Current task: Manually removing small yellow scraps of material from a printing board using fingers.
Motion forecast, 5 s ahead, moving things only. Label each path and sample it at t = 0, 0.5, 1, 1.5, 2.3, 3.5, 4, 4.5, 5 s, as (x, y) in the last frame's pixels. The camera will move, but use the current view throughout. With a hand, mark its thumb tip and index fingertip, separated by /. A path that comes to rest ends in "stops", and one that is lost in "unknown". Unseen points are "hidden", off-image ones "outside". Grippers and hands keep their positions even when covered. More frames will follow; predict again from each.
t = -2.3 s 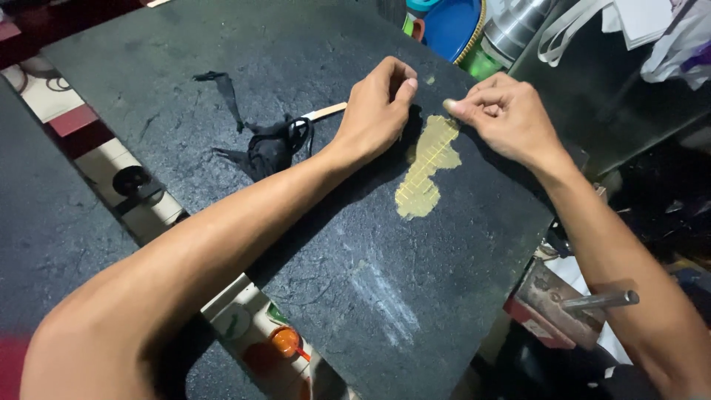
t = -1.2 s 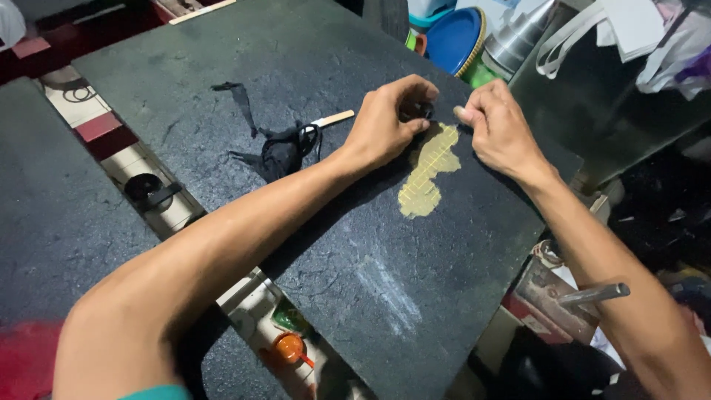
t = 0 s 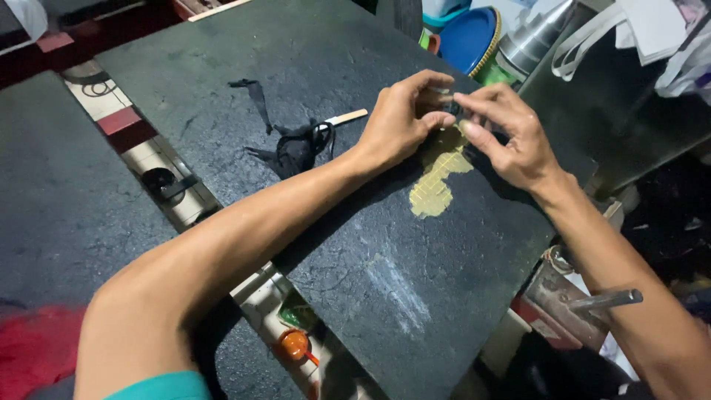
left hand: (456, 121)/(456, 83) (463, 118)/(461, 90) (463, 119)/(460, 91) (463, 118)/(456, 92) (441, 98)/(453, 78) (449, 93)/(453, 97) (433, 95)/(447, 95) (448, 76)/(426, 122) (440, 81)/(440, 100)
right hand: (469, 125)/(457, 98) (463, 136)/(458, 98) (483, 137)/(459, 99) (488, 147)/(461, 98) (489, 109)/(483, 96) (479, 125)/(469, 137) (465, 139)/(470, 135) (474, 125)/(478, 136) (466, 138)/(466, 128)

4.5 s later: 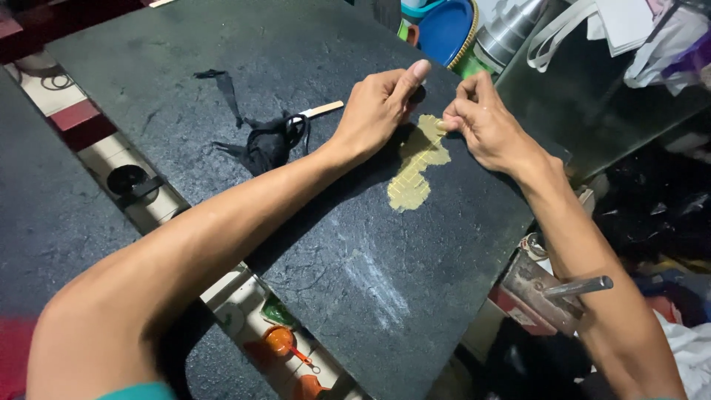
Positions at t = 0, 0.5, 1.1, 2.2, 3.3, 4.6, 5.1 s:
left hand: (425, 66)/(404, 114) (417, 71)/(418, 90) (419, 76)/(421, 90) (414, 95)/(427, 78) (386, 106)/(425, 73) (417, 71)/(411, 98) (421, 102)/(429, 80)
right hand: (453, 116)/(457, 127) (445, 130)/(444, 120) (452, 116)/(458, 130) (454, 121)/(461, 133) (449, 121)/(460, 127) (444, 127)/(456, 132) (457, 114)/(461, 131)

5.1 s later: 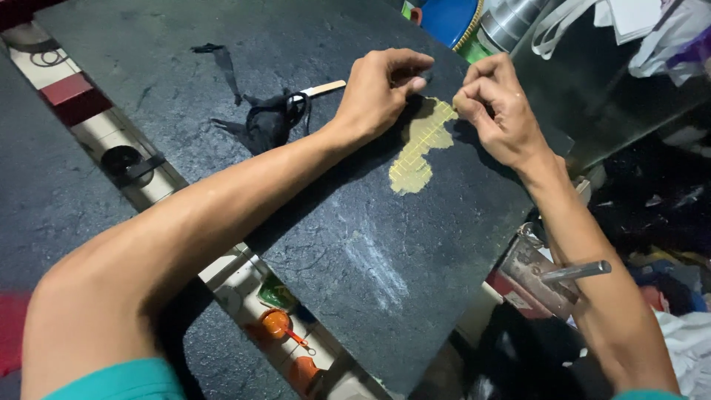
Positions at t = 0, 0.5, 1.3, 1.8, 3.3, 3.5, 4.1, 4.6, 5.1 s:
small dark wad of peeled scraps: (425, 76) (435, 84) (434, 84) (439, 83) (439, 79) (438, 78) (448, 86) (444, 88) (441, 88)
left hand: (425, 83)/(434, 60) (434, 90)/(442, 67) (439, 100)/(438, 69) (442, 92)/(445, 67) (438, 85)/(440, 70) (438, 85)/(439, 70) (447, 86)/(444, 74) (440, 89)/(439, 89) (432, 88)/(434, 96)
right hand: (461, 96)/(465, 114) (462, 94)/(452, 82) (460, 91)/(440, 77) (455, 102)/(447, 76) (459, 80)/(454, 91) (460, 81)/(453, 88) (459, 84)/(449, 86) (453, 89)/(442, 88) (450, 90)/(441, 94)

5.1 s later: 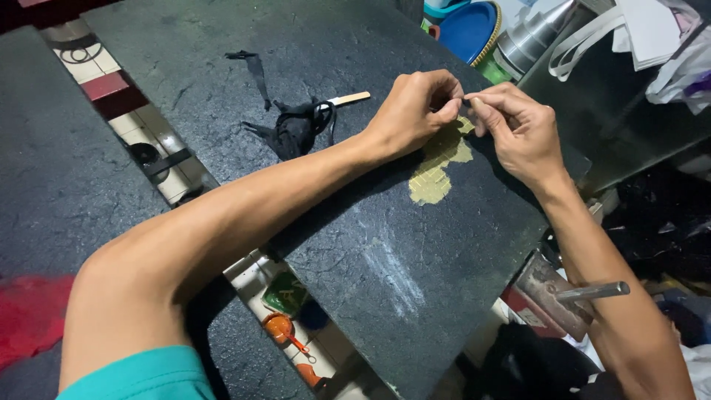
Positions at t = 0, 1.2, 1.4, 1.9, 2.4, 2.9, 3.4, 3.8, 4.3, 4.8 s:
small dark wad of peeled scraps: (464, 103) (468, 103) (467, 101) (466, 101) (445, 89) (437, 84) (429, 81) (426, 76) (423, 70) (419, 64)
left hand: (456, 103)/(457, 110) (472, 105)/(459, 95) (473, 106)/(463, 96) (466, 100)/(476, 84) (449, 73)/(453, 85) (464, 73)/(446, 95) (410, 99)/(450, 61) (447, 55)/(423, 90) (420, 49)/(427, 62) (414, 55)/(424, 44)
right hand: (473, 106)/(464, 109) (477, 108)/(472, 110) (472, 109)/(467, 108) (468, 109)/(473, 105) (483, 107)/(482, 113) (477, 140)/(469, 130) (491, 117)/(483, 111) (475, 111)/(471, 105) (463, 99)/(455, 97) (456, 100)/(457, 106)

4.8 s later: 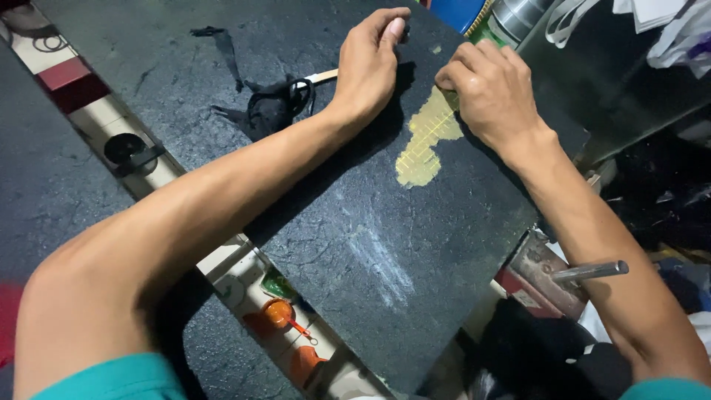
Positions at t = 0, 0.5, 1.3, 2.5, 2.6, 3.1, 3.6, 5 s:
right hand: (447, 72)/(448, 79) (455, 73)/(446, 81) (438, 71)/(449, 76) (427, 79)/(438, 76) (430, 75)/(441, 77) (441, 64)/(451, 76) (435, 59)/(447, 76) (451, 47)/(454, 53)

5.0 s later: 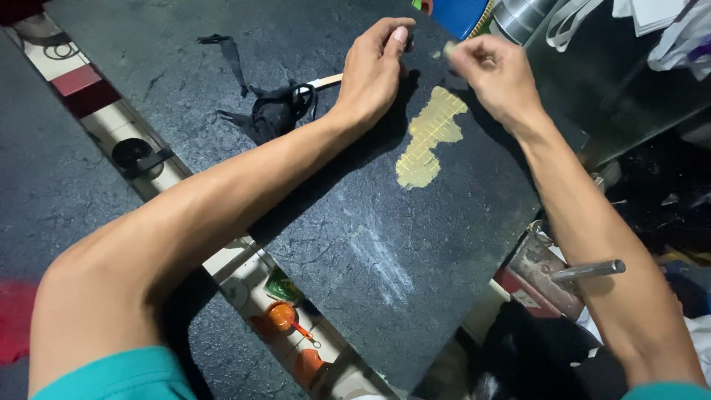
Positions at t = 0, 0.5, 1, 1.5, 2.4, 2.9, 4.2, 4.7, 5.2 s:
right hand: (448, 53)/(451, 59) (432, 74)/(443, 81) (438, 66)/(453, 79) (427, 78)/(442, 77) (457, 51)/(461, 73) (439, 72)/(458, 83) (448, 73)/(461, 87) (437, 78)/(454, 82) (447, 72)/(466, 87)

